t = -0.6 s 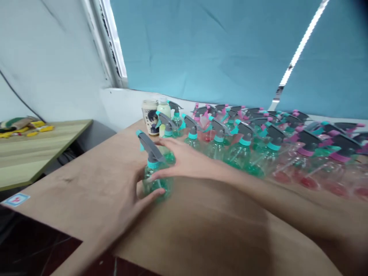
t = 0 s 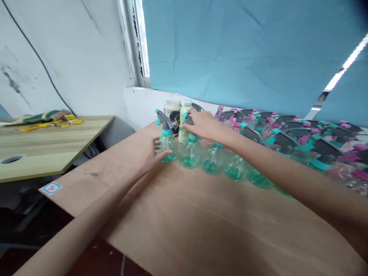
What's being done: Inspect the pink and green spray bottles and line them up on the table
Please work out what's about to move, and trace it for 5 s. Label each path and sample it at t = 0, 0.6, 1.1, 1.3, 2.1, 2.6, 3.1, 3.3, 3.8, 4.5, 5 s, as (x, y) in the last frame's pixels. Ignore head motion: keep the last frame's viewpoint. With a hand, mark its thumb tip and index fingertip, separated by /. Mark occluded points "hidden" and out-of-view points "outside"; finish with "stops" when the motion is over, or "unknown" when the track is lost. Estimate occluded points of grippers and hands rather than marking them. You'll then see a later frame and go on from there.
green spray bottle with grey and teal trigger: (190, 148) (188, 151) (213, 195) (248, 209) outside (359, 232) outside outside outside stops
left hand: (169, 145)/(167, 139) (171, 150)/(159, 136) (232, 221)/(222, 176) (272, 236)/(265, 187) outside outside (342, 245)/(341, 209) (343, 247)/(345, 218) (341, 245)/(351, 222) stops
right hand: (183, 125)/(189, 114) (182, 127)/(183, 117) (228, 168)/(216, 147) (301, 201)/(273, 159) outside outside outside outside outside outside outside

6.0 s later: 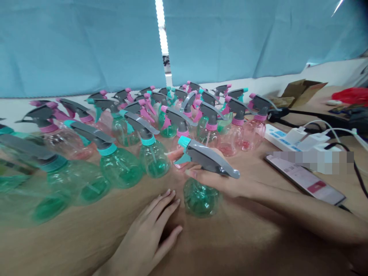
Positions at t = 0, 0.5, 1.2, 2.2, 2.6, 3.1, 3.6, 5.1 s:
right hand: (189, 176)/(169, 158) (192, 177)/(179, 171) (191, 176)/(175, 166) (188, 169)/(177, 153) (193, 174)/(173, 153) (195, 175)/(172, 151) (191, 173)/(176, 157) (188, 167)/(194, 170)

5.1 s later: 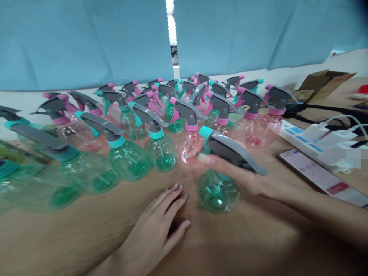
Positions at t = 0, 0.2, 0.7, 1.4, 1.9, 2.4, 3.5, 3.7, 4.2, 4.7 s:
right hand: (200, 160)/(206, 164) (198, 162)/(189, 152) (198, 167)/(186, 144) (199, 163)/(194, 160) (200, 164)/(197, 160) (201, 161)/(214, 166) (198, 162)/(185, 147) (199, 162)/(186, 147) (198, 164)/(187, 152) (200, 163)/(195, 158)

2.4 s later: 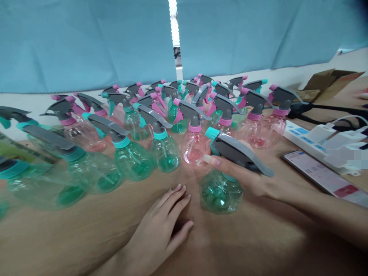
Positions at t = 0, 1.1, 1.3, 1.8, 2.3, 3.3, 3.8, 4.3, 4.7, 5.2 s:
green spray bottle with grey and teal trigger: (221, 186) (221, 185) (221, 185) (221, 185) (220, 186) (220, 185) (208, 192) (104, 258) outside outside
green spray bottle with grey and teal trigger: (44, 183) (44, 183) (44, 183) (44, 183) (44, 183) (44, 183) (44, 183) (44, 183) (44, 183) (18, 209)
left hand: (189, 220)/(191, 197) (189, 221)/(191, 198) (189, 221)/(190, 197) (189, 221)/(191, 198) (189, 221)/(191, 197) (189, 221)/(191, 197) (192, 226)/(188, 194) outside/(84, 245) outside outside
right hand: (205, 161)/(219, 167) (203, 163)/(189, 148) (203, 162)/(190, 147) (202, 164)/(191, 152) (204, 164)/(199, 158) (204, 161)/(200, 155) (190, 171)/(181, 152) outside/(8, 252) unknown

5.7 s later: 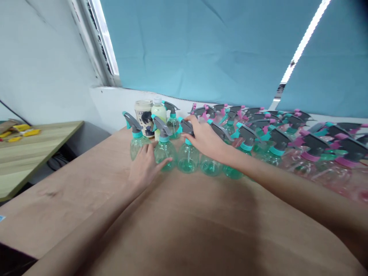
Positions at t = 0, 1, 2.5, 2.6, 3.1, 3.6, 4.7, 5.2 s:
green spray bottle with grey and teal trigger: (188, 152) (231, 197) (320, 204) stops
left hand: (171, 157)/(159, 143) (244, 224)/(231, 183) (293, 233)/(291, 198) (293, 232)/(290, 198) (288, 229)/(282, 199) (290, 228)/(284, 199) (290, 226)/(283, 199) (289, 227)/(281, 199)
right hand: (187, 135)/(185, 122) (255, 189)/(251, 157) (339, 178)/(323, 173) (339, 178)/(327, 173) (344, 175)/(356, 184) (339, 175)/(325, 170) (337, 175)/(328, 170) (341, 178)/(324, 171)

